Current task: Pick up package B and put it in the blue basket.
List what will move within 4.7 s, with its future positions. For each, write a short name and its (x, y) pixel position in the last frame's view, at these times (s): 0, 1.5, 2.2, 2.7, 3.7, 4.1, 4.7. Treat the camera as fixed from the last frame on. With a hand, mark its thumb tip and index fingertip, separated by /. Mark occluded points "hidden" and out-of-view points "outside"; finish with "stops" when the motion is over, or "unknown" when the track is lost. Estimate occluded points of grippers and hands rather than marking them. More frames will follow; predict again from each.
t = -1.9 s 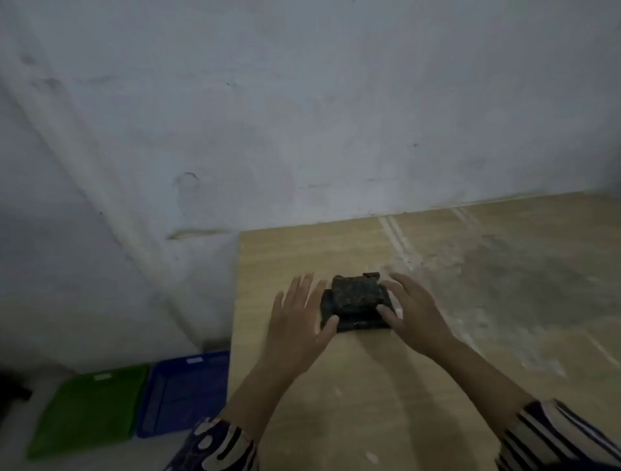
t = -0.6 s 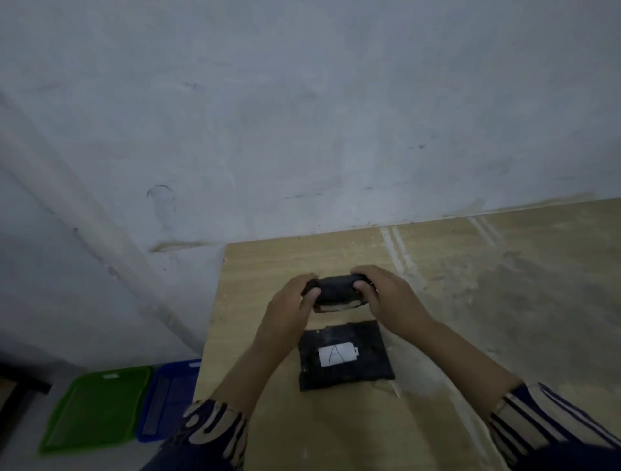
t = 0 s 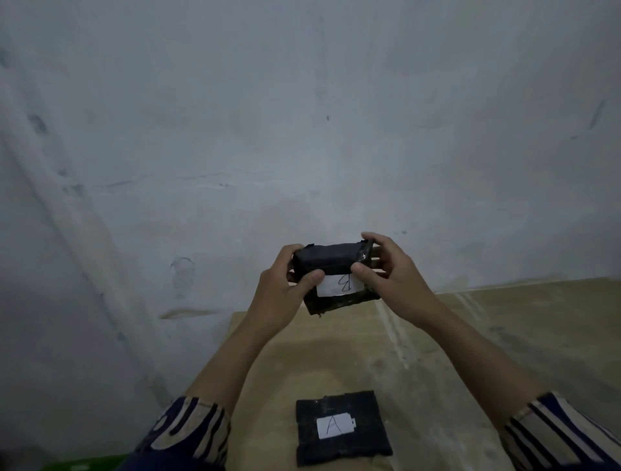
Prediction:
small black package labeled B: (336, 279) (329, 279) (293, 306) (174, 335) (12, 437) (18, 444) outside
left hand: (321, 268)/(312, 250) (326, 290)/(306, 257) (285, 307)/(272, 293) (141, 342)/(145, 279) outside/(9, 406) (1, 450)/(20, 417) outside/(122, 464)
right hand: (352, 262)/(358, 233) (333, 258)/(342, 215) (312, 281)/(323, 245) (220, 308)/(208, 281) (46, 419)/(58, 391) (45, 436)/(52, 414) outside/(147, 457)

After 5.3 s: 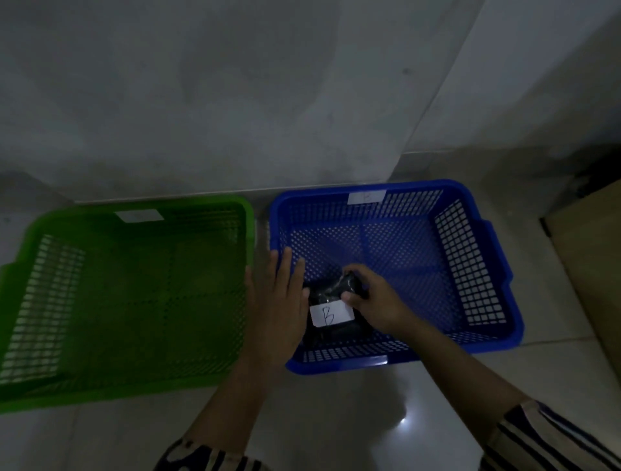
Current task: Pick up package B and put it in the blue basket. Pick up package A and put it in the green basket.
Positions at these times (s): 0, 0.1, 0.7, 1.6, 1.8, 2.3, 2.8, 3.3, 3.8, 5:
left hand: (306, 291)/(297, 267) (302, 286)/(293, 261) (299, 283)/(282, 248) unknown
right hand: (341, 292)/(339, 271) (341, 297)/(341, 272) (325, 316)/(331, 275) unknown

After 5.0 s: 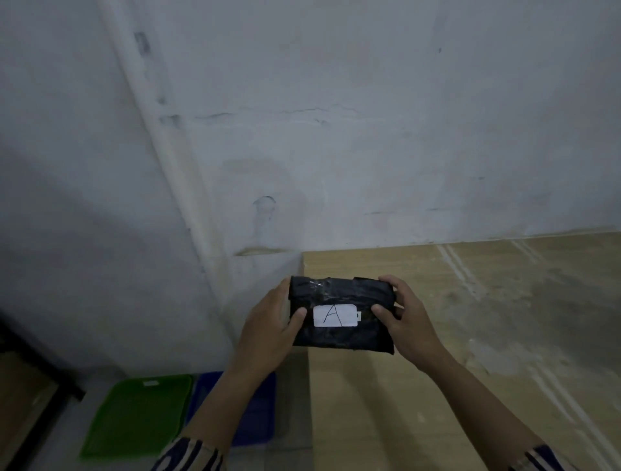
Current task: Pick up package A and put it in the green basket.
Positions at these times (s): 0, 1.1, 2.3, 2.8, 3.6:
flat black package labeled A: (342, 315) (91, 362) (126, 425) (120, 436) (115, 434)
left hand: (304, 304)/(295, 269) (48, 366)/(53, 339) (109, 418)/(109, 406) (108, 425)/(112, 415) (107, 429)/(111, 418)
right hand: (374, 306)/(375, 281) (119, 354)/(125, 332) (143, 417)/(149, 407) (135, 431)/(145, 419) (137, 432)/(144, 413)

